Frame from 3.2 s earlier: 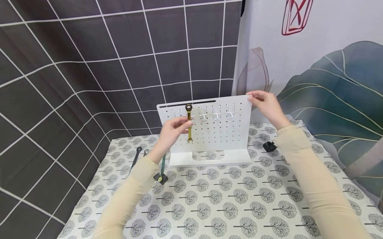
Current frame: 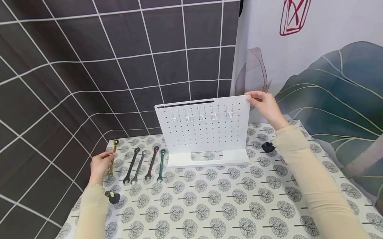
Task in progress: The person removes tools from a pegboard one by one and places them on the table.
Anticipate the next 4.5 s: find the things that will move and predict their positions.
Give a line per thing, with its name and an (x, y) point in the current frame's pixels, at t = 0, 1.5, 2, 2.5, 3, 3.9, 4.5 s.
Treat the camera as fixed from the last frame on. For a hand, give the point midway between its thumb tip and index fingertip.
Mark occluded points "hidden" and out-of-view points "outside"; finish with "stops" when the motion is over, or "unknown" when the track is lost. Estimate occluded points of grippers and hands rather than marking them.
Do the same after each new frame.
gold combination wrench: (113, 157) (120, 167) stops
left hand: (115, 154) (122, 164) (122, 165) stops

